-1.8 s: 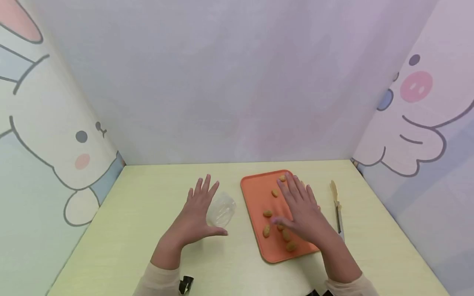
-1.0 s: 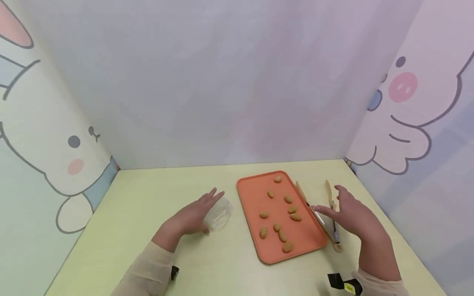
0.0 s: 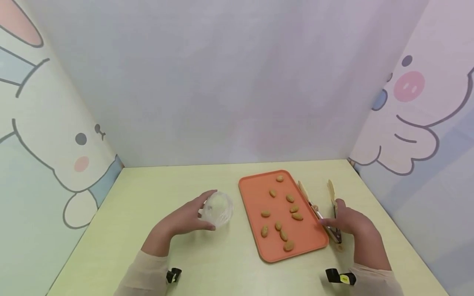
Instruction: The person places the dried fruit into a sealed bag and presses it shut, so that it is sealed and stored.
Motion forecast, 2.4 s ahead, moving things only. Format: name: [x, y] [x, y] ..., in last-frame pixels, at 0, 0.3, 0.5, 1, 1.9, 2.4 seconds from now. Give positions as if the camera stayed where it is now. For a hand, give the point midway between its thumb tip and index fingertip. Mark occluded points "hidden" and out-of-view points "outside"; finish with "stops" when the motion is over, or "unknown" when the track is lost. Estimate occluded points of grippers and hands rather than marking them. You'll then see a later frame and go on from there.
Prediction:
cream-tipped metal tongs: [326, 214] [326, 214] [326, 214] [326, 212] [335, 196] [321, 194]
right hand: [332, 213] [331, 214] [331, 214] [336, 213] [341, 200] [328, 202]

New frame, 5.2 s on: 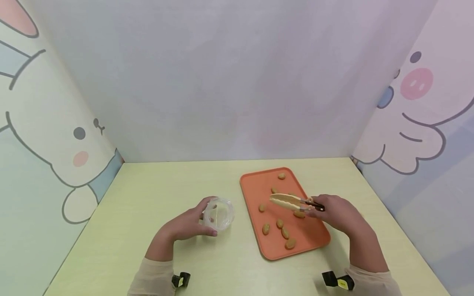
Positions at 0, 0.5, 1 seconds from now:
cream-tipped metal tongs: [306, 205] [295, 210] [291, 210]
right hand: [310, 216] [297, 218] [299, 220]

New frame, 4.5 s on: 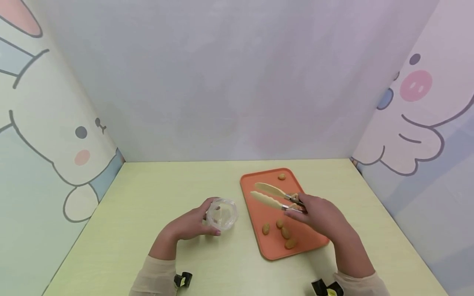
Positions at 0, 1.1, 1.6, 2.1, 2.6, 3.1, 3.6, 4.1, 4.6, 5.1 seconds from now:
cream-tipped metal tongs: [287, 203] [317, 214] [331, 238] [332, 242] [332, 244] [331, 243] [330, 243] [331, 241] [328, 236] [324, 233]
almond: [290, 243] [290, 243] [290, 243] [291, 243] [290, 244] [288, 244] [287, 243] [288, 237] [284, 228] [281, 223]
right hand: [296, 217] [326, 226] [342, 249] [345, 252] [345, 255] [343, 254] [343, 255] [341, 251] [338, 248] [333, 243]

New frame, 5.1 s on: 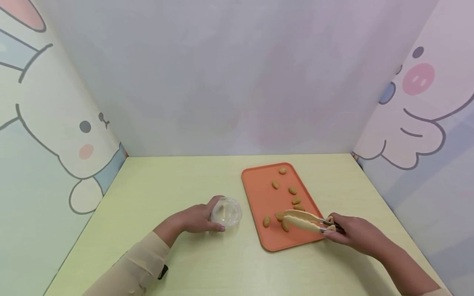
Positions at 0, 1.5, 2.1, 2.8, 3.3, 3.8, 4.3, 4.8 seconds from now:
cream-tipped metal tongs: [324, 226] [311, 216] [297, 215] [278, 215] [271, 214] [281, 210] [303, 210] [322, 219]
almond: [281, 216] [269, 202] [256, 204] [237, 208] [229, 213] [228, 220] stops
right hand: [332, 236] [316, 227] [304, 226] [286, 225] [279, 225] [289, 222] [312, 222] [332, 231]

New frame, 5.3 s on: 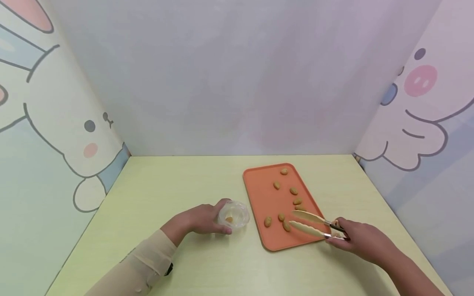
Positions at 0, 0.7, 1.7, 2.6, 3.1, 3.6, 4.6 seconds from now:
cream-tipped metal tongs: [327, 229] [324, 238] [323, 235] [321, 231] [315, 227] [309, 222] [287, 214]
almond: [287, 226] [287, 226] [286, 223] [283, 215] [278, 212] [271, 210] [248, 206]
right hand: [336, 242] [333, 251] [334, 248] [331, 243] [326, 240] [319, 234] [294, 223]

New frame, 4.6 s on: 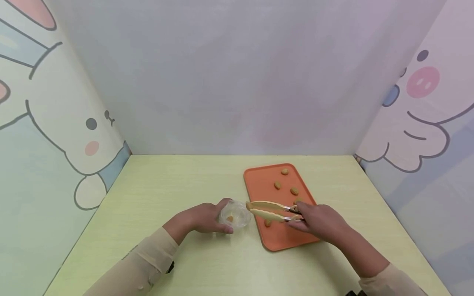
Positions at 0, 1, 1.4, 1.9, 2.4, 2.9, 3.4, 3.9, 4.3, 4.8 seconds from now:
cream-tipped metal tongs: [288, 214] [278, 210] [278, 211] [290, 210] [313, 219] [318, 228] [317, 228] [317, 228] [316, 227] [316, 223]
almond: [249, 206] [239, 204] [233, 212] stops
right hand: [295, 223] [285, 218] [283, 219] [297, 220] [322, 229] [327, 238] [327, 240] [325, 239] [326, 238] [326, 234]

